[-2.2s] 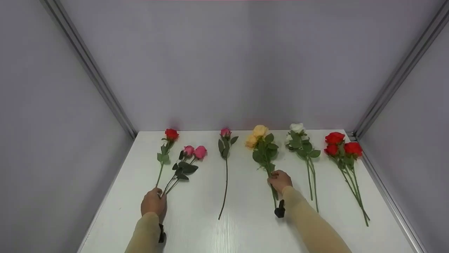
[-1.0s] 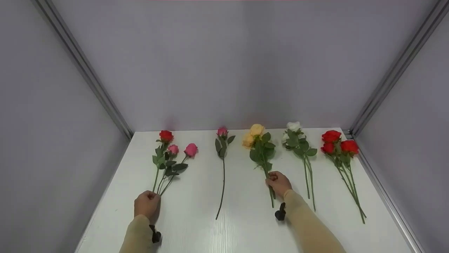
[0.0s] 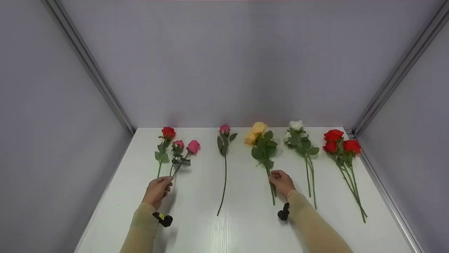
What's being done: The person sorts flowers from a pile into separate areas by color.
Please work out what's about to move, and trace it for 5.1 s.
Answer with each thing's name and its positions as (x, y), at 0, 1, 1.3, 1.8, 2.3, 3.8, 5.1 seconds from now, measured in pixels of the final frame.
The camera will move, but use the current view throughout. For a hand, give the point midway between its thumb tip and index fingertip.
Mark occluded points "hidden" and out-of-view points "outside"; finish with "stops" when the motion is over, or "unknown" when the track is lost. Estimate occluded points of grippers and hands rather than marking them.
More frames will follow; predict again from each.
pink rose with leaves: (175, 162) (219, 155) (231, 160) (231, 159) (229, 155) (225, 160) (227, 161)
left hand: (171, 178) (218, 183) (230, 192) (230, 196) (208, 193) (154, 190) (152, 192)
right hand: (269, 175) (239, 175) (231, 178) (228, 185) (228, 178) (224, 180) (222, 186)

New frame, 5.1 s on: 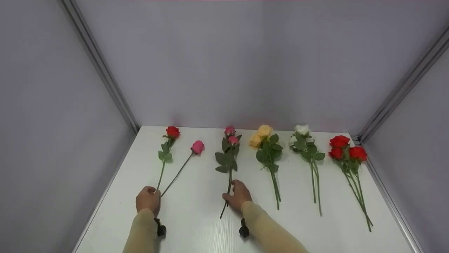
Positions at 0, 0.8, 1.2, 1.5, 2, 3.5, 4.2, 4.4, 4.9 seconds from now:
red rose: (165, 157) (164, 157) (162, 157) (163, 156) (166, 156) (196, 142) (192, 158) (200, 170) (268, 146)
left hand: (155, 191) (154, 192) (154, 193) (153, 191) (161, 187) (223, 181) (228, 183) (225, 185) (204, 189)
right hand: (226, 188) (227, 187) (228, 187) (229, 186) (231, 185) (224, 190) (242, 191) (255, 188) (300, 184)

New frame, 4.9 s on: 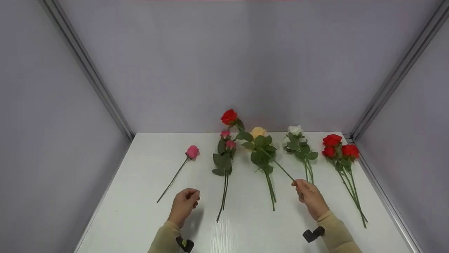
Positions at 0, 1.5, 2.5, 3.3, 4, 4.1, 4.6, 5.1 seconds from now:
red rose: (260, 148) (348, 146) (341, 156) stops
pink rose with bare stem: (180, 169) (180, 169) (180, 169) (181, 168) (182, 167) (183, 165) (199, 157) (225, 160)
left hand: (199, 193) (166, 189) (166, 192) (166, 192) (177, 188) (180, 186) (198, 180) (220, 190)
right hand: (294, 183) (367, 189) (359, 204) (364, 202) (326, 179) (315, 177) (253, 178) (227, 179)

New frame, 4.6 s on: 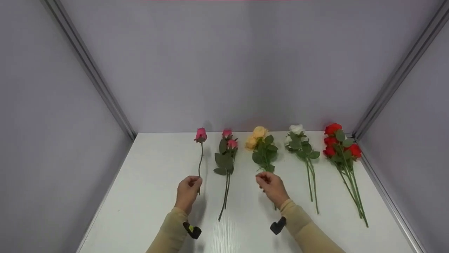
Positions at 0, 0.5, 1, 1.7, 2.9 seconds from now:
pink rose with bare stem: (201, 156) (227, 159) (228, 164) (228, 165) (226, 169)
left hand: (200, 179) (222, 189) (223, 197) stops
right hand: (255, 177) (228, 178) (221, 184) (225, 184) (226, 190)

